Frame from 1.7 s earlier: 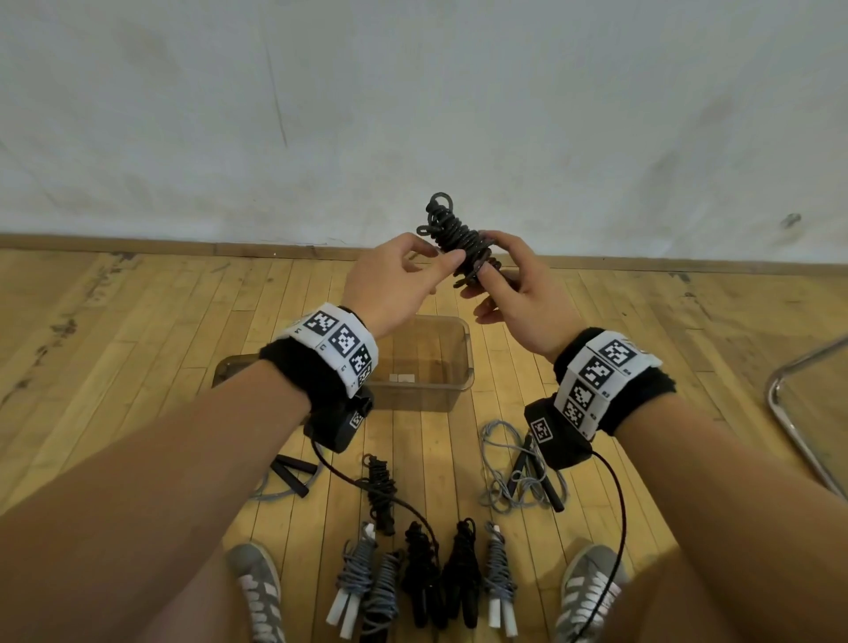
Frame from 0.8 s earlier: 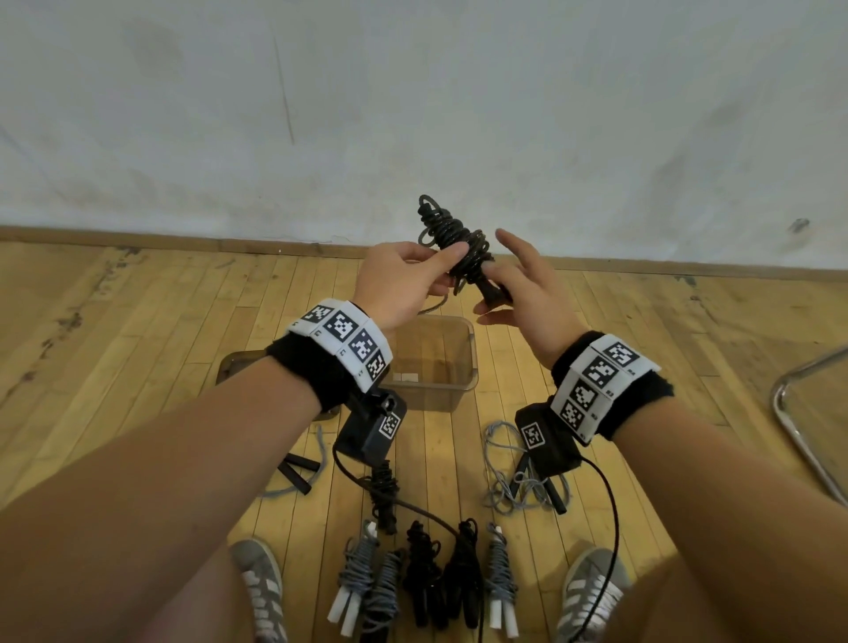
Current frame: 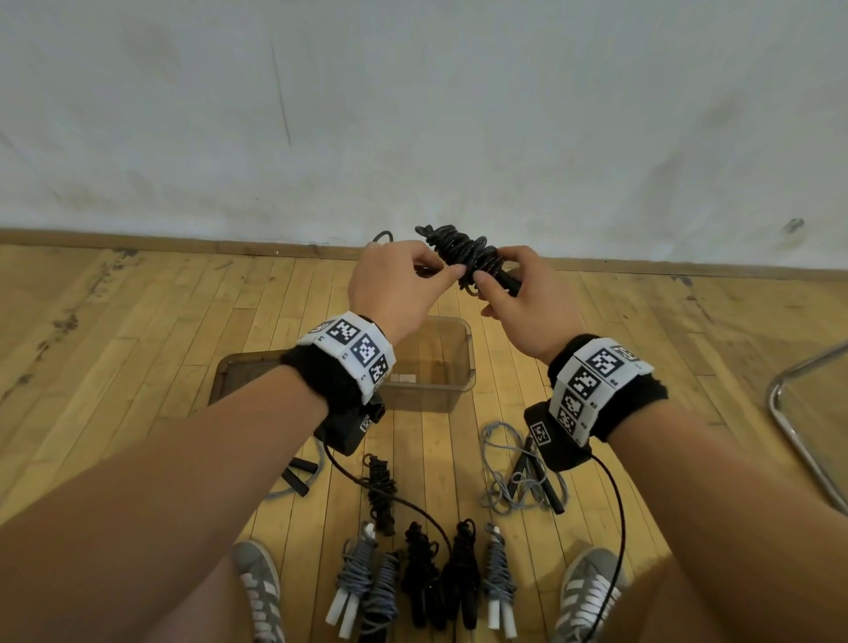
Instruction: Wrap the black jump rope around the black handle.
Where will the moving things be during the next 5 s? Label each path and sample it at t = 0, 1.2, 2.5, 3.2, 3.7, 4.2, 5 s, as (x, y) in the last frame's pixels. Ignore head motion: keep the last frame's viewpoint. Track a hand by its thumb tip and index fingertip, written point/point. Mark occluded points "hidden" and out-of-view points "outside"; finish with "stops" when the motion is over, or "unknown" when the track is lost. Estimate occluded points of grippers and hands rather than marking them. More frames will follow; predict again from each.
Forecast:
black jump rope: (469, 255) (454, 293) (467, 244) (487, 249) (491, 253) (488, 265) (484, 266)
left hand: (462, 256)/(446, 268) (438, 250)/(465, 264) (442, 225)/(449, 246) (444, 237)/(440, 245) (472, 252)/(471, 257) (477, 274)/(472, 276) (470, 266)/(467, 268)
right hand: (479, 269)/(491, 250) (471, 291)/(457, 295) (482, 257)/(488, 251) (490, 260)/(491, 238) (485, 267)/(500, 229) (479, 262)/(494, 248) (486, 265)/(487, 246)

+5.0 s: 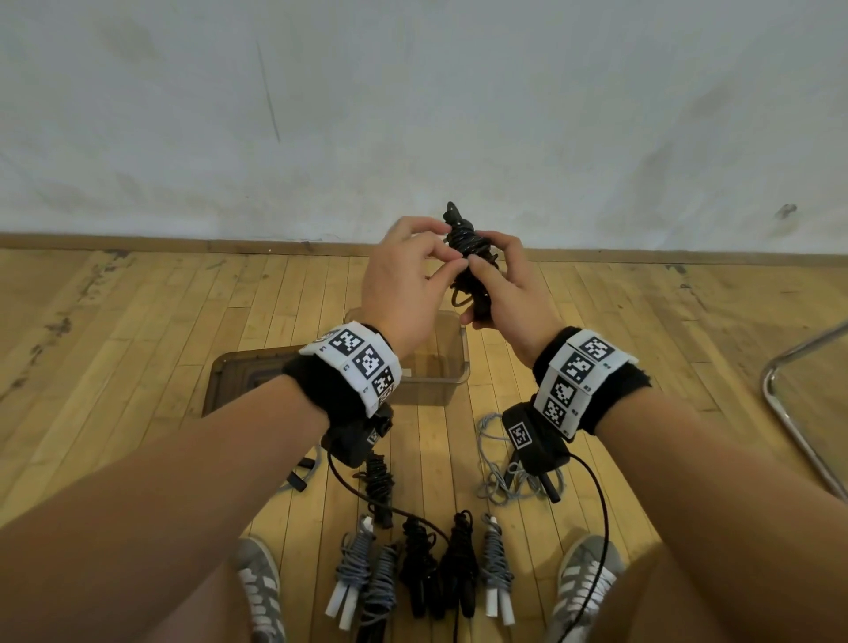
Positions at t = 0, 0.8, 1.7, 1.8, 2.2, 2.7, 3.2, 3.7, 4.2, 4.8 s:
black jump rope: (470, 257) (475, 261) (464, 267) (465, 269) (468, 273) (464, 285) (456, 288) (461, 290) (464, 297) (468, 297)
left hand: (456, 257)/(453, 260) (463, 267)/(457, 238) (450, 270)/(450, 271) (450, 271)/(448, 272) (461, 277)/(454, 264) (454, 287)/(447, 277) (443, 278)/(438, 274) (448, 279)/(449, 268) (450, 287)/(451, 274) (456, 286)/(451, 275)
right hand: (472, 256)/(473, 237) (475, 258)/(475, 244) (462, 265)/(465, 246) (462, 264)/(466, 246) (470, 261)/(466, 249) (465, 277)/(452, 258) (454, 275)/(445, 261) (461, 277)/(457, 269) (461, 285)/(456, 274) (468, 267)/(464, 277)

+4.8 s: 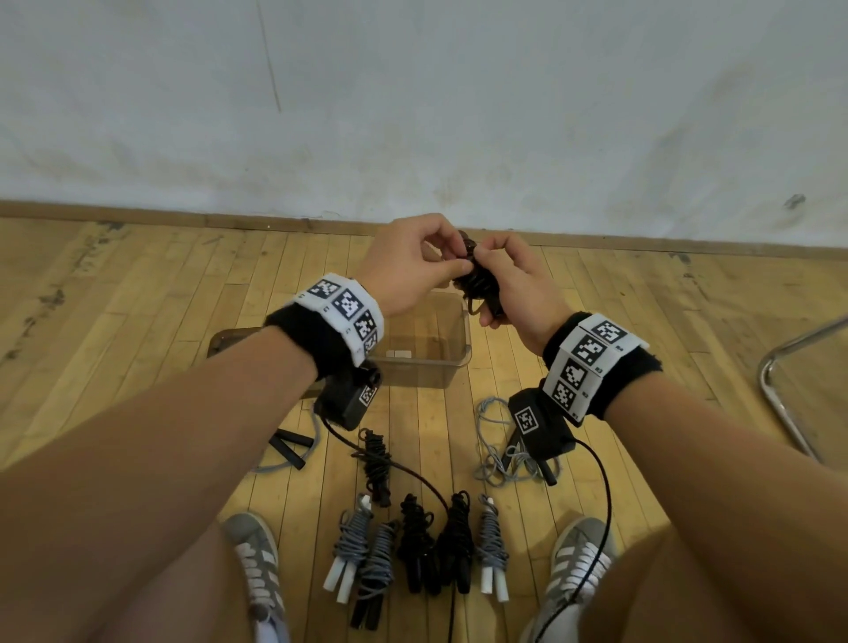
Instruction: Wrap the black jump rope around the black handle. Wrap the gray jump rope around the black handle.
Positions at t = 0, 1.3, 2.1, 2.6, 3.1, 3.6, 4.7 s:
black jump rope: (477, 277) (459, 252) (442, 403) (421, 465) stops
gray jump rope with black handles: (511, 451) (511, 451) (511, 451) (511, 451) (511, 451) (530, 386) (477, 383)
left hand: (465, 265)/(460, 254) (446, 232)/(440, 230) (428, 406)/(430, 385) (415, 458)/(412, 455) (505, 434)/(510, 434) (516, 436)/(507, 447) (439, 368)/(449, 365)
right hand: (478, 246)/(473, 257) (452, 270)/(480, 224) (424, 412)/(447, 389) (439, 451)/(441, 441) (546, 448)/(550, 446) (520, 442)/(517, 449) (454, 340)/(451, 351)

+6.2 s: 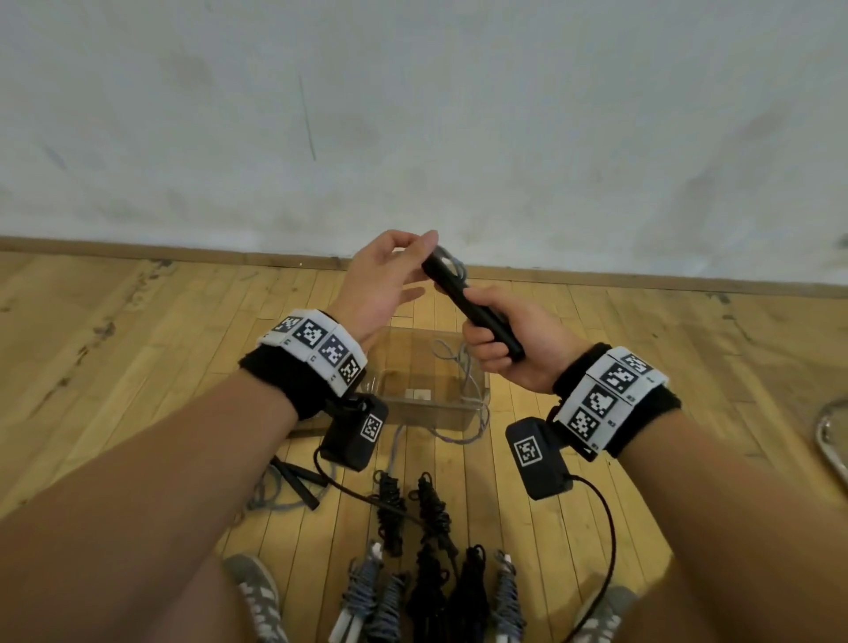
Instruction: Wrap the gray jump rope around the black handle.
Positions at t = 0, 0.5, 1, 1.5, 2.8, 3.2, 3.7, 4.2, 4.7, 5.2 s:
gray jump rope with black handles: (470, 302) (468, 296) (476, 289) (486, 279) (541, 236) (536, 253) (535, 257) (542, 266) (519, 280) (478, 319)
left hand: (429, 238)/(427, 251) (440, 230)/(457, 235) (445, 237)/(461, 258) (459, 254)/(460, 271) (437, 276)/(453, 278) (478, 271)/(493, 296) (491, 301)/(503, 294) (491, 299)/(515, 296) (496, 288)/(501, 304) (470, 276)/(478, 275)
right hand: (464, 291)/(445, 293) (457, 301)/(454, 301) (460, 304)/(469, 262) (480, 300)/(486, 264) (530, 266)/(531, 232) (532, 273)/(530, 244) (529, 274)/(532, 252) (538, 285)/(534, 262) (528, 297)/(530, 248) (490, 333)/(470, 311)

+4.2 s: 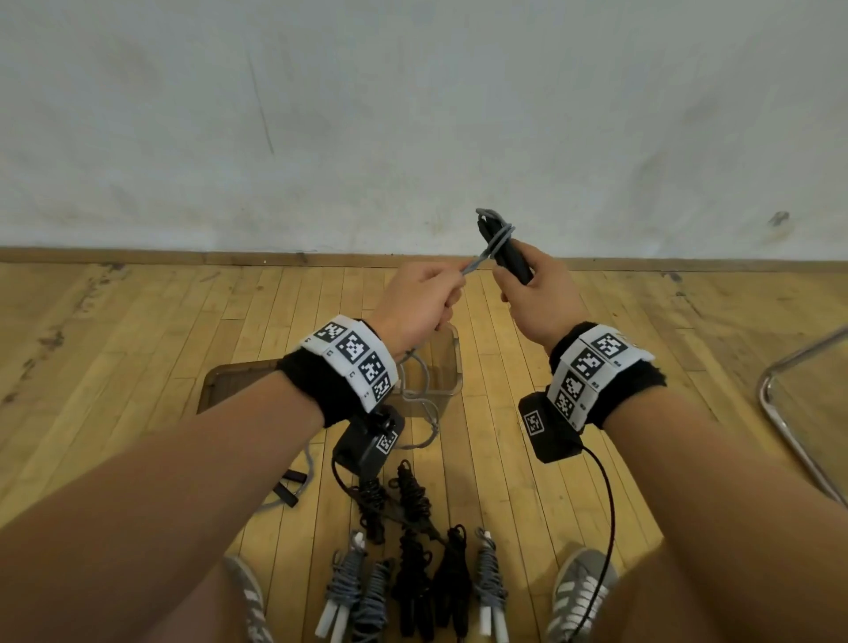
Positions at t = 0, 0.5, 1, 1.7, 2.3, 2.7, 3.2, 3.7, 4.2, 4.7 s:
gray jump rope with black handles: (502, 247) (482, 262) (445, 301) (481, 251) (445, 270) (447, 257) (468, 246) (441, 263) (442, 265) (450, 255)
left hand: (456, 280)/(478, 276) (460, 269)/(465, 286) (435, 259)/(442, 258) (441, 262)/(453, 258) (438, 239)/(436, 267) (427, 228)/(439, 254) (422, 292)/(443, 259) (439, 234)/(435, 263) (428, 244)/(429, 275) (434, 254)/(438, 264)
right hand: (500, 265)/(495, 244) (492, 278)/(491, 230) (457, 314)/(436, 294) (484, 272)/(485, 228) (445, 287)/(449, 230) (448, 280)/(447, 247) (476, 272)/(482, 216) (450, 289)/(439, 235) (435, 291)/(466, 237) (451, 287)/(460, 232)

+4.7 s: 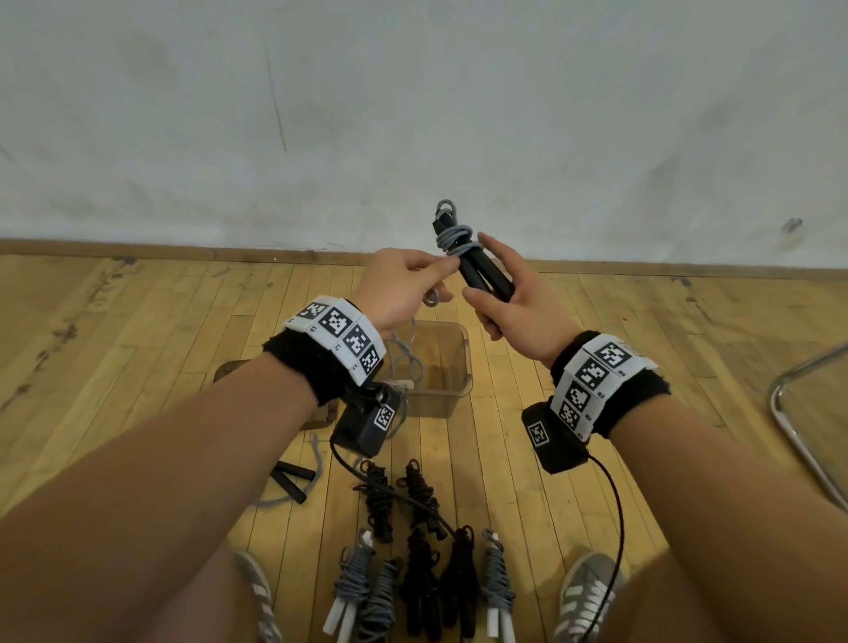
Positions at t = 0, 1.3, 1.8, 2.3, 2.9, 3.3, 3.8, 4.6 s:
gray jump rope with black handles: (469, 256) (464, 254) (473, 245) (493, 240) (468, 250) (474, 247) (490, 232) (468, 252)
left hand: (453, 255)/(456, 265) (452, 227)/(460, 257) (456, 229)/(460, 255) (459, 242)/(468, 275) (474, 249)/(469, 264) (466, 240)/(465, 275) (461, 248)/(462, 253) (468, 233)/(471, 252)
right hand: (469, 288)/(479, 233) (454, 288)/(467, 244) (472, 280)/(479, 228) (498, 270)/(508, 222) (467, 288)/(479, 224) (470, 283)/(478, 231) (519, 242)/(501, 217) (463, 282)/(468, 251)

